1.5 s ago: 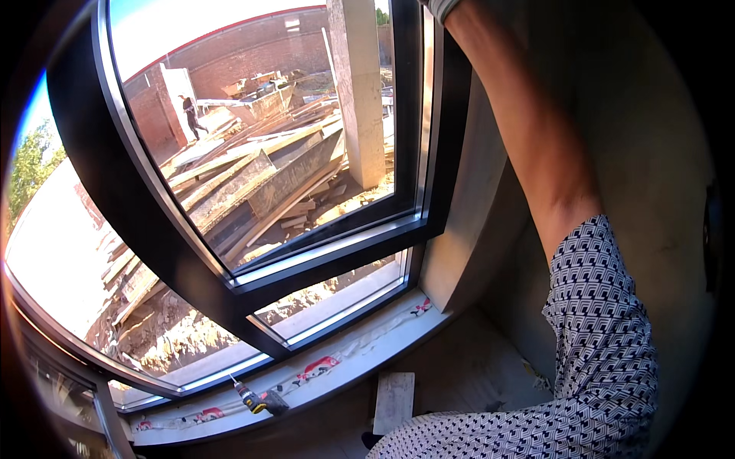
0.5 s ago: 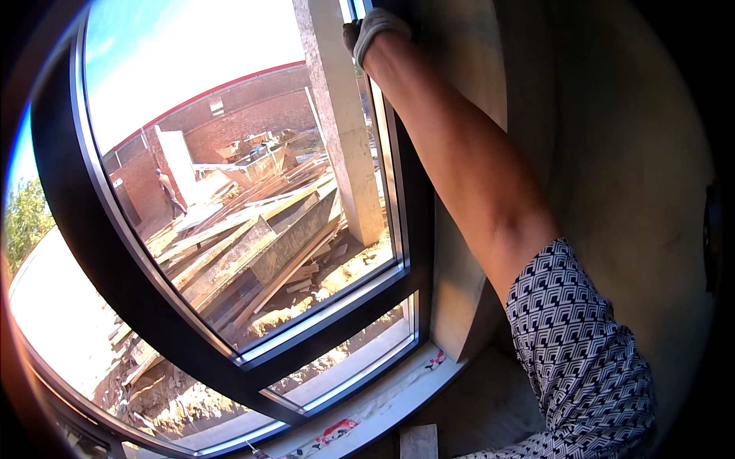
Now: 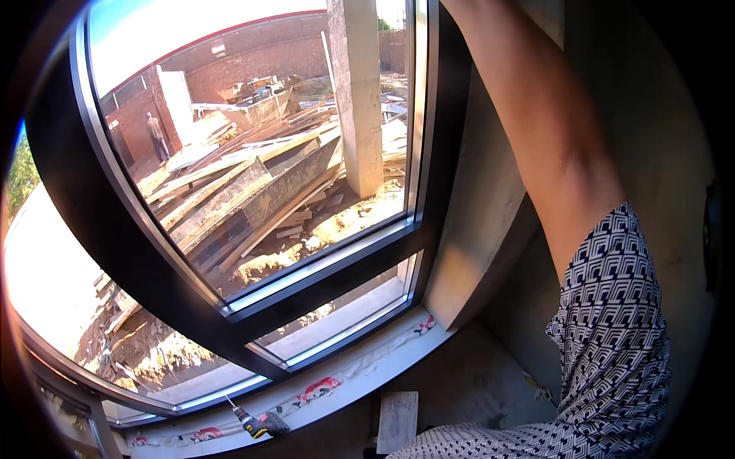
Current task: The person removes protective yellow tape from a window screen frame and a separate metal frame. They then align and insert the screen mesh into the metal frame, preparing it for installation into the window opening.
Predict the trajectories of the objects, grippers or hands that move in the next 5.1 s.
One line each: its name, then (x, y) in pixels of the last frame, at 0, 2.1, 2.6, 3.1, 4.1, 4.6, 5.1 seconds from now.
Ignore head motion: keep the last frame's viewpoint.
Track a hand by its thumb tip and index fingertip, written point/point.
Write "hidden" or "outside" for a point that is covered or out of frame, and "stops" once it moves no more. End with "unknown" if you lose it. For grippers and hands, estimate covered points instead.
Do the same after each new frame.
dark-framed glass window sash: (253, 143) (286, 225) stops
dark-framed glass window sash: hidden hidden hidden hidden (91, 436) (92, 373) (115, 365)

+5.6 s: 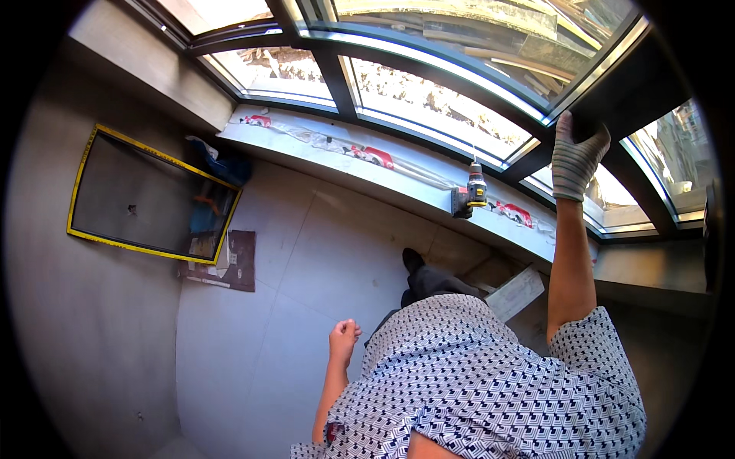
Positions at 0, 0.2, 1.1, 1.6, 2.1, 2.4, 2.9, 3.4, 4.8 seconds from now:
dark-framed glass window sash: (482, 40) (486, 47) (437, 17) (437, 17) (437, 17) (437, 17) (437, 17) (437, 17) hidden
black and yellow cordless drill: (471, 193) (471, 193) (473, 194) (479, 199) (420, 174) (347, 142) (317, 132) stops
dark metal-framed mesh window screen: (155, 197) (155, 197) (155, 197) (155, 197) (155, 197) (155, 197) (155, 197) (155, 197) (136, 201)
left hand: (350, 321)/(352, 323) (326, 301)/(329, 304) (261, 295)/(263, 297) (271, 292)/(274, 295) (264, 268)/(268, 271) (255, 284)/(259, 288) (221, 287)/(228, 292) (217, 268)/(223, 273) (84, 184)/(78, 186)
right hand: (561, 114)/(597, 117) (562, 122)/(592, 124) (498, 195)/(517, 203) (483, 207)/(501, 209) (430, 187)/(446, 178) (362, 155)/(374, 140) (333, 141)/(342, 127) (330, 144)/(341, 129) (281, 175)/(289, 176)

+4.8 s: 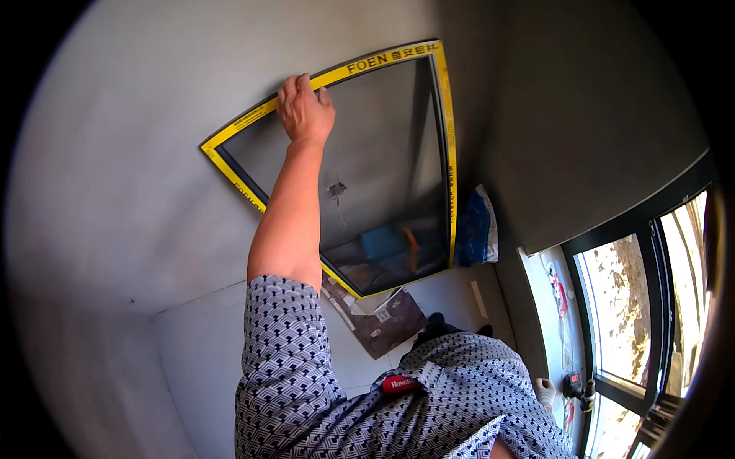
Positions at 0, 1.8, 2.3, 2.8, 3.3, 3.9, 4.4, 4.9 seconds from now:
dark metal-framed mesh window screen: (356, 172) (406, 240) (410, 248) (406, 246) (398, 226) (384, 209) (375, 206) (372, 194)
yellow protective tape strip: (451, 155) (473, 231) (466, 228) (472, 221) (474, 216) (483, 261) (471, 253) (470, 262)
left hand: (322, 89)/(307, 76) (377, 234)/(330, 215) (378, 246)/(331, 228) (384, 243)/(328, 223) (380, 204)/(330, 186) (382, 169)/(329, 146) (371, 149)/(310, 129) (362, 120)/(310, 109)
right hand: (537, 377)/(538, 378) (555, 180)/(567, 170) (559, 187)/(573, 183) (564, 188)/(575, 188) (534, 226)/(536, 223) (509, 338)/(512, 335) (508, 323)/(509, 322) (506, 338)/(507, 338)

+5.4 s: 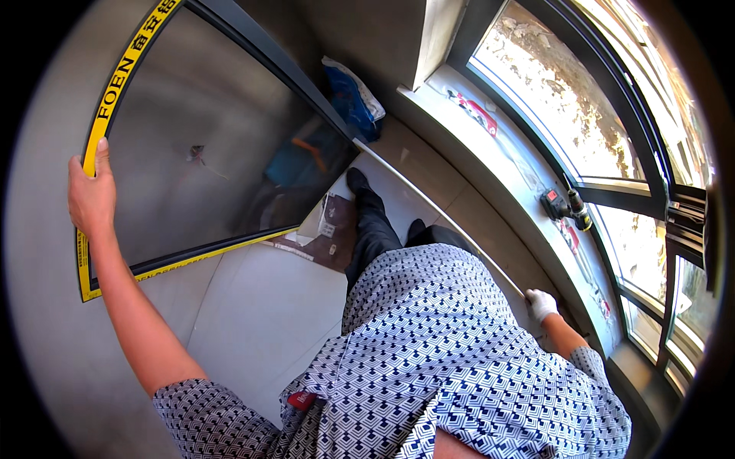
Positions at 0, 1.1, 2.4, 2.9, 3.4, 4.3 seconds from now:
dark metal-framed mesh window screen: (212, 149) (219, 159) (277, 104) hidden hidden (297, 83)
yellow protective tape strip: (442, 213) (509, 260) (512, 152) (480, 165) (450, 178) (385, 154)
left hand: (104, 141)/(78, 161) (104, 134)/(80, 147) outside unknown
right hand: (527, 300)/(528, 300) (553, 311)/(554, 315) outside unknown

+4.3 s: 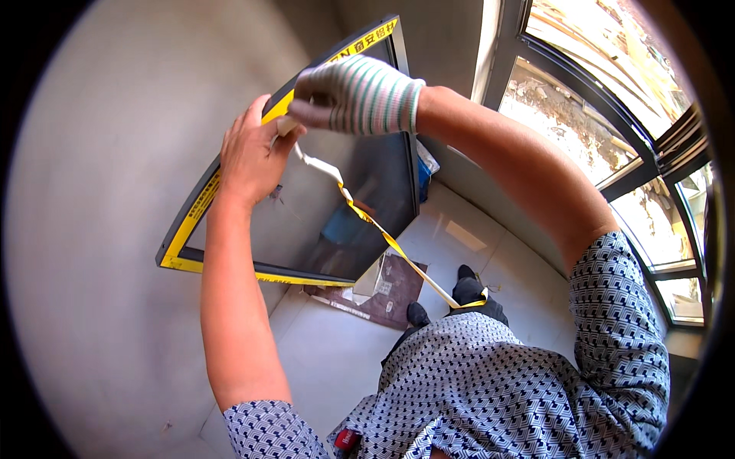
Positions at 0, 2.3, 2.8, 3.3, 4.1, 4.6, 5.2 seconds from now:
dark metal-framed mesh window screen: (316, 189) (312, 201) (312, 202) (320, 196) (312, 191) (289, 221) (294, 255)
yellow protective tape strip: (385, 235) hidden hidden outside (334, 362) stops
yellow protective tape strip: (273, 112) (273, 112) (273, 112) (273, 112) (273, 112) (273, 112) (211, 268)
right hand: (299, 109)/(311, 104) (412, 34)/(403, 30) (393, 35)/(388, 30) (400, 26)/(396, 26) (413, 20)/(407, 21) (360, 69)/(357, 58) (290, 114)/(286, 117)

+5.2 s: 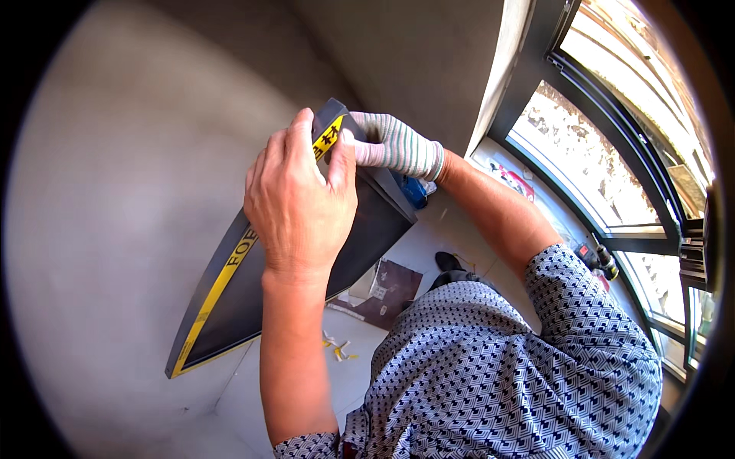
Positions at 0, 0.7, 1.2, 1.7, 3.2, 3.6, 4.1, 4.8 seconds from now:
dark metal-framed mesh window screen: (333, 252) (325, 263) (322, 264) (272, 275) (265, 279) (265, 277) (264, 280) (256, 287)
yellow protective tape strip: (238, 255) (229, 271) (225, 273) (220, 266) (215, 264) (213, 266) (213, 261) (210, 272)
left hand: (344, 142)/(308, 119) (326, 152)/(296, 145) (316, 155)/(288, 145) (310, 161)/(293, 162) (301, 145)/(297, 153) (303, 148)/(299, 154) (302, 144)/(293, 151) (296, 193)/(281, 204)
right hand: (341, 150)/(332, 146) (321, 175)/(322, 169) (317, 175)/(316, 168) (310, 170)/(313, 167) (304, 170)/(301, 162) (303, 172)/(308, 167) (301, 170)/(302, 165) (299, 182)/(294, 170)

